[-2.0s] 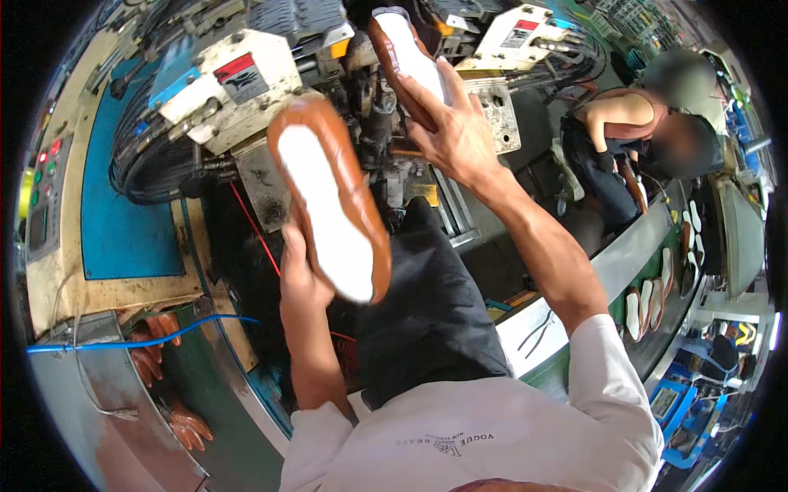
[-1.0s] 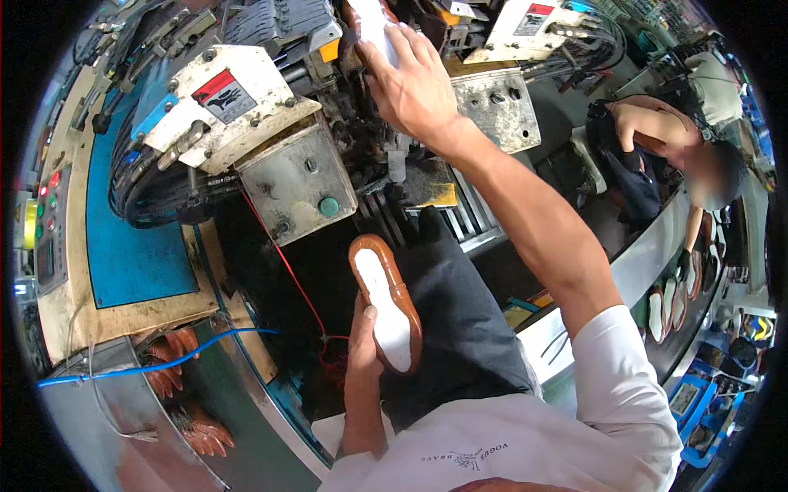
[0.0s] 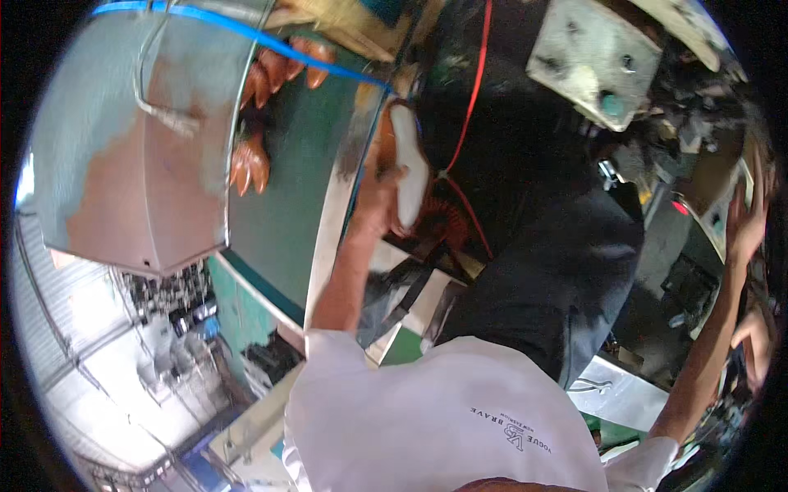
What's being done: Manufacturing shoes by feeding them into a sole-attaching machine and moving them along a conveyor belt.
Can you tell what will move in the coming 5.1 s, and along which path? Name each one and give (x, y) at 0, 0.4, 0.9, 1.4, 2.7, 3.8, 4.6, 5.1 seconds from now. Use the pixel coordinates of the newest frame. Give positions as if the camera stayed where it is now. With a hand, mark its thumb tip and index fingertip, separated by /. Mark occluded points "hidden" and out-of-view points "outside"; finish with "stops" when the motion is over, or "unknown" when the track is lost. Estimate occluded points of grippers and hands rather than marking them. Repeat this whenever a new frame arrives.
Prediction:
brown leather shoe with white insole: (405, 166) (271, 147) hidden hidden hidden hidden hidden hidden
brown leather shoe with white insole: hidden hidden (549, 431) (549, 431) (583, 306) (592, 284) (598, 294) (734, 223)
left hand: (396, 171)/(374, 147) (290, 183)/(283, 154) (411, 136)/(406, 113) (567, 256)/(577, 256) (639, 294)/(645, 287) (626, 249)/(629, 244) (631, 185)/(620, 169) (753, 140)/(743, 127)
right hand: (739, 185)/(744, 158) (658, 294)/(660, 283) (601, 388)/(601, 380) (513, 436)/(517, 451) (581, 346)/(601, 316) (564, 351)/(588, 331) (580, 356)/(610, 336) (710, 307)/(748, 285)

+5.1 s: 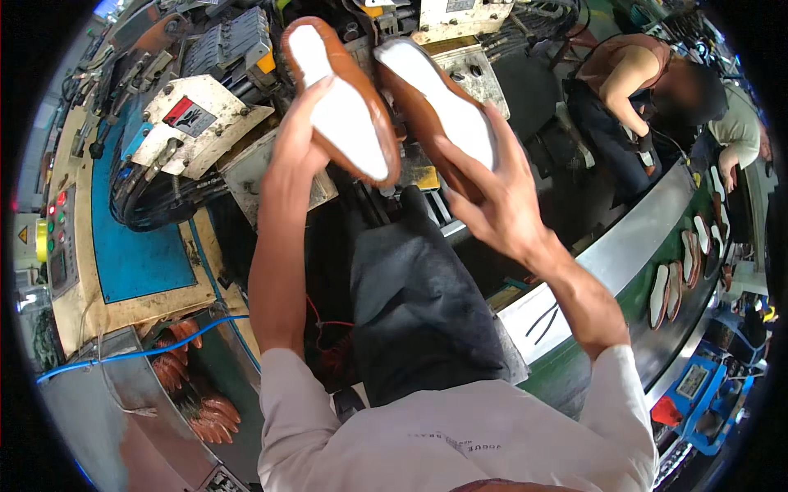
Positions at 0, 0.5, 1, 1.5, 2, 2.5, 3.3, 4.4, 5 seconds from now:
brown leather shoe with white insole: (341, 102) (321, 286) (356, 285) (356, 278) (361, 284) (356, 278) (330, 306) (205, 392) hidden
brown leather shoe with white insole: (437, 113) (362, 76) (367, 93) (373, 94) (351, 85) (323, 45) (305, 51) hidden hidden
left hand: (327, 87)/(337, 81) (297, 286)/(333, 261) (339, 281)/(346, 270) (333, 282)/(345, 272) (342, 276)/(349, 262) (344, 275)/(348, 262) (329, 308)/(331, 291) (234, 404)/(223, 390) (332, 298)/(327, 282)
right hand: (458, 195)/(439, 141) (366, 133)/(351, 90) (381, 171)/(386, 143) (363, 166)/(371, 146) (352, 152)/(337, 107) (319, 87)/(303, 47) (306, 52)/(288, 14) (482, 226)/(478, 220) (596, 353)/(603, 349)

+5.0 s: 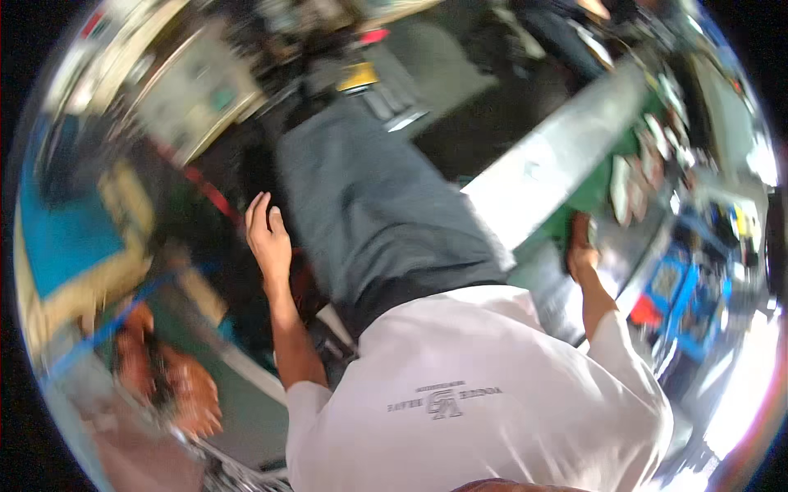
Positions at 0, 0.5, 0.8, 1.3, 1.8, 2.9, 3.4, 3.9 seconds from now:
brown leather shoe with white insole: (580, 241) (564, 245) (565, 246) (477, 176) (431, 146) (425, 114) (405, 131) (444, 66)
left hand: (275, 208)/(266, 192) (313, 177)/(309, 159) (362, 147)/(365, 131) (486, 109)/(488, 86) (383, 143)/(374, 128) (387, 83)/(368, 69) (356, 101)/(353, 94) outside
right hand: (573, 239)/(579, 235) (567, 263)/(588, 257) (573, 243)/(572, 240) (506, 158)/(462, 169) (439, 190)/(433, 149) (441, 176)/(447, 111) (436, 184)/(408, 161) (463, 119)/(456, 69)

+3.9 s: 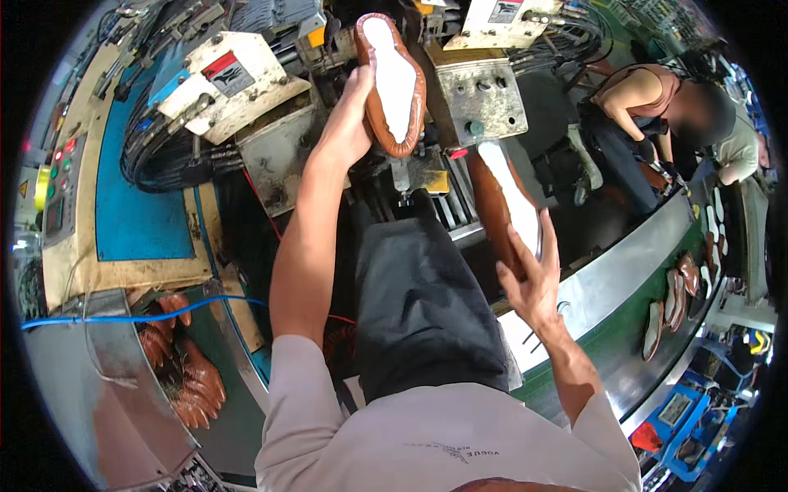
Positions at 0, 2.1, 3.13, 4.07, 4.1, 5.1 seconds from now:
brown leather shoe with white insole: (390, 84) (299, 280) (196, 324) hidden hidden (199, 330)
brown leather shoe with white insole: (506, 209) hidden outside hidden hidden hidden
left hand: (365, 75)/(363, 71) (318, 289)/(300, 270) (230, 342)/(226, 344) (491, 307)/(491, 305) (490, 307)/(491, 305) (506, 299)/(513, 298)
right hand: (505, 268)/(509, 228) (387, 18)/outside (528, 231)/(526, 219) (543, 392)/(547, 402) (541, 389)/(543, 401) (593, 290)/(594, 285)

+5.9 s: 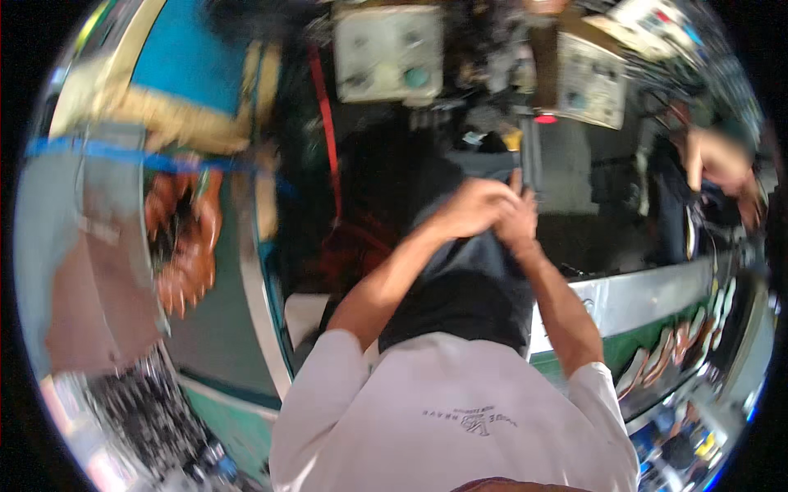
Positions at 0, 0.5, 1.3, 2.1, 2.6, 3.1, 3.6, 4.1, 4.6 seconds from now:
brown leather shoe with white insole: hidden (492, 17) (476, 135) (475, 254) (471, 249) (474, 250) (475, 248) (471, 253) (474, 238)
metal lasting pliers: (584, 303) (584, 303) (584, 303) (584, 303) (571, 306) (561, 209) (544, 198) (518, 202) (532, 213)
left hand: (507, 209)/(515, 206) outside (479, 202)/(468, 124) (475, 281)/(478, 229) (477, 264)/(470, 217) (482, 266)/(475, 216) (474, 263)/(472, 213) (478, 271)/(469, 220) (470, 267)/(470, 218)
right hand: (489, 212)/(500, 176) (481, 193)/(513, 169) (523, 128)/(557, 71) (557, 229)/(544, 220) (568, 304)/(564, 308) (547, 235)/(543, 205) (545, 230)/(555, 222) (531, 230)/(540, 218) (530, 240)/(536, 224)

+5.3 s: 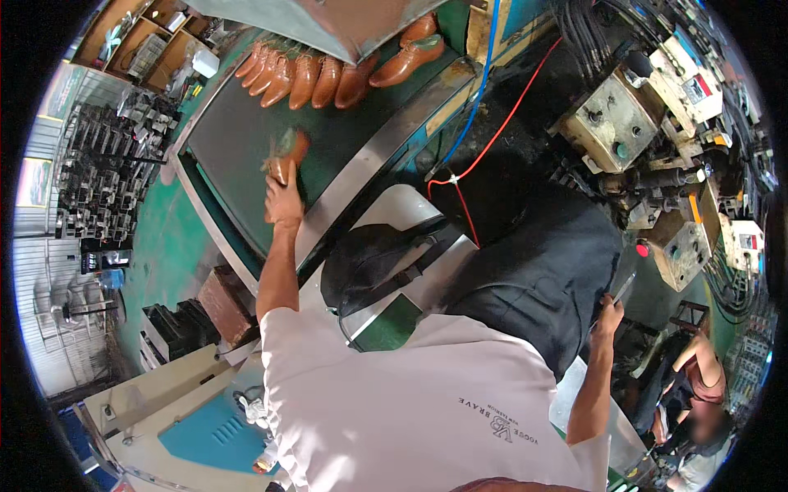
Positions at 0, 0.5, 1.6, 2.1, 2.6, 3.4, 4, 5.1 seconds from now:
brown leather shoe with white insole: (286, 166) (258, 142) hidden hidden hidden hidden hidden (483, 156)
brown leather shoe with white insole: (562, 483) (562, 483) (562, 483) (562, 483) (562, 483) (575, 471) (675, 366) (664, 294)
metal lasting pliers: (619, 293) (633, 331) (565, 417) (566, 405) stops
left hand: (289, 192)/(291, 163) (257, 177)/(264, 152) (372, 112)/(376, 100) (446, 140)/(448, 129) (555, 179)/(560, 186) (564, 170)/(561, 170) (659, 319)/(662, 317) (629, 244)/(627, 241)
right hand: (605, 296)/(604, 294) (622, 330)/(621, 335) (561, 407)/(557, 417) (547, 394)/(542, 404) (534, 482)/outside (543, 457)/(541, 472) (613, 350)/(618, 345) (582, 324)/(607, 296)

